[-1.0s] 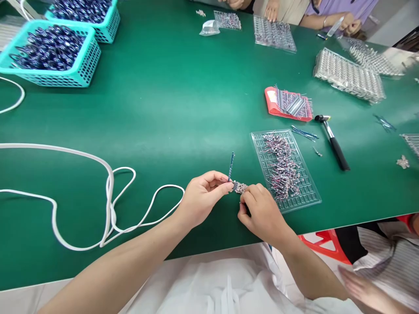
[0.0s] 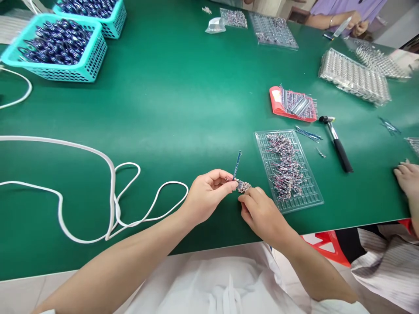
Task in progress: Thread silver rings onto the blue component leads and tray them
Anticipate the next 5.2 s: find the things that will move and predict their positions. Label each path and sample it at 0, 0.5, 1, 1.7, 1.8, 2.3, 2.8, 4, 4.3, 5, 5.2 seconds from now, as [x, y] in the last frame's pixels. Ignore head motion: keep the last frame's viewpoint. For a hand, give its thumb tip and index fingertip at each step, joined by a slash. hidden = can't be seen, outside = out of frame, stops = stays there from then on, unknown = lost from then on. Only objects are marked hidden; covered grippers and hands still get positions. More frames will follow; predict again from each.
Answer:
blue circuit strip: [238, 165] [240, 167] [239, 168] [239, 168] [239, 167] [239, 167] [237, 167] [239, 168] [239, 167] [240, 174] [247, 191]
tiny silver ring: hidden hidden hidden hidden hidden hidden hidden [240, 205] [240, 205] [251, 200] [256, 199]
left hand: [240, 184]/[234, 183] [241, 186]/[235, 185] [241, 186]/[235, 185] [240, 186]/[235, 186] [240, 187]/[236, 186] [240, 187]/[235, 186] [240, 186]/[234, 185] [241, 186]/[235, 185] [241, 186]/[235, 185] [243, 190]/[237, 190] [249, 202]/[244, 203]
right hand: [246, 202]/[239, 205] [244, 203]/[238, 206] [244, 202]/[237, 204] [245, 202]/[236, 203] [245, 202]/[237, 203] [245, 201]/[238, 200] [246, 211]/[237, 207] [247, 213]/[243, 209] [247, 212]/[240, 207] [256, 200]/[252, 204] [263, 199]/[260, 203]

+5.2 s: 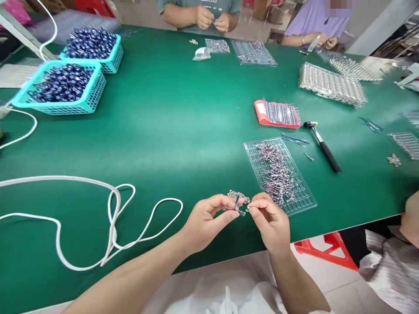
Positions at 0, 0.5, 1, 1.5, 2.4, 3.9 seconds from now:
right hand: [253, 207]/[251, 211] [251, 210]/[249, 206] [249, 210]/[244, 206] [249, 214]/[247, 211] stops

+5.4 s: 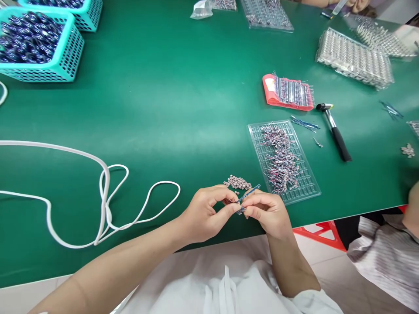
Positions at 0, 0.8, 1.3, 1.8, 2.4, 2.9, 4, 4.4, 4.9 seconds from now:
blue circuit strip: [249, 193] [247, 184] [245, 198] [252, 206] [233, 166] [235, 167] [246, 201] [240, 192] [241, 184]
small blue component with leads: [241, 210] [243, 201] [246, 212] [248, 222] [281, 174] hidden hidden hidden hidden
left hand: [237, 204]/[236, 212] [239, 200]/[239, 201] [238, 207]/[237, 215] [243, 216]/[241, 223] [233, 185]/[228, 187] [233, 186]/[229, 187] [241, 209]/[241, 210] [241, 206]/[237, 205] [243, 203]/[235, 202]
right hand: [244, 212]/[244, 206] [248, 201]/[245, 200] [251, 213]/[249, 211] [254, 215]/[250, 218] [288, 183]/[287, 173] [246, 197]/[240, 195] [254, 197]/[252, 197] [254, 196]/[252, 195] [251, 199]/[245, 198]

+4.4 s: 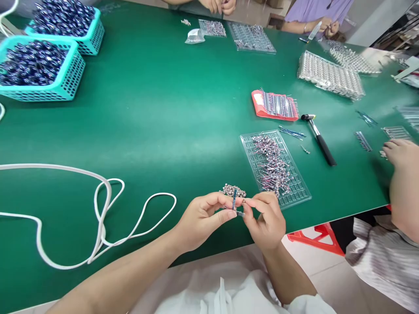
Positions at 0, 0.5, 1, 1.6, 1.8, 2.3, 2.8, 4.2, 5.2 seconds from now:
blue circuit strip: [234, 200] [235, 192] [233, 187] [236, 190] [236, 191] [238, 191] [239, 190] [246, 197] [245, 200]
small blue component with leads: [240, 214] [238, 210] [237, 206] [238, 205] [237, 206] [238, 206] [236, 212] [236, 220] [241, 215]
left hand: [236, 213]/[232, 213] [237, 210]/[230, 210] [235, 205]/[229, 206] [233, 205]/[230, 206] [233, 205]/[230, 206] [232, 205]/[230, 208] [231, 207]/[229, 210] [233, 214]/[232, 221] [235, 214]/[234, 218]
right hand: [248, 203]/[245, 202] [245, 206]/[239, 205] [246, 208]/[243, 207] [245, 207]/[242, 207] [244, 208]/[242, 208] [244, 208]/[242, 207] [240, 213]/[240, 211] [238, 221]/[237, 216] [255, 211]/[251, 215]

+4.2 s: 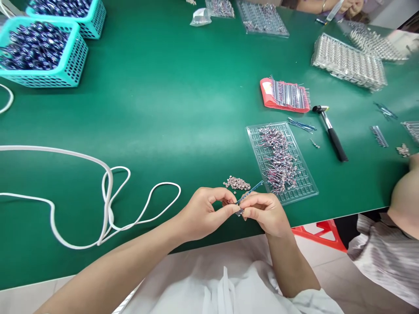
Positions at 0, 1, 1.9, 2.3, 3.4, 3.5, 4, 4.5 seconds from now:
blue circuit strip: [251, 190] [250, 192] [244, 178] [235, 167] [230, 166] [230, 166] [242, 186] [240, 195]
small blue component with leads: [240, 212] [245, 208] [256, 194] [285, 174] hidden hidden hidden hidden
tiny silver ring: hidden hidden [247, 198] [247, 198] [233, 195] [233, 195] [243, 197] [247, 197]
left hand: [237, 207]/[236, 213] [240, 207]/[238, 210] [240, 201]/[234, 201] [236, 191]/[232, 186] [231, 185]/[225, 185] [231, 186]/[225, 186] [236, 200]/[233, 202] [240, 205]/[237, 207]
right hand: [242, 213]/[241, 208] [260, 205]/[256, 208] [266, 196]/[264, 198] [291, 179]/[289, 172] [239, 196]/[235, 195] [238, 195]/[235, 195] [248, 196]/[245, 197] [249, 197]/[246, 198]

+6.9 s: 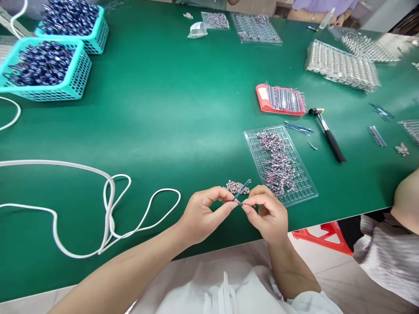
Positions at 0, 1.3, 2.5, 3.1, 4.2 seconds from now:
small blue component with leads: [240, 203] [239, 210] stops
left hand: [234, 202]/[233, 205] [235, 207]/[232, 209] [235, 210]/[234, 217] stops
right hand: [245, 205]/[245, 207] [243, 212]/[242, 209] [240, 216]/[241, 211] [240, 215]/[239, 211] [246, 211]/[243, 213]

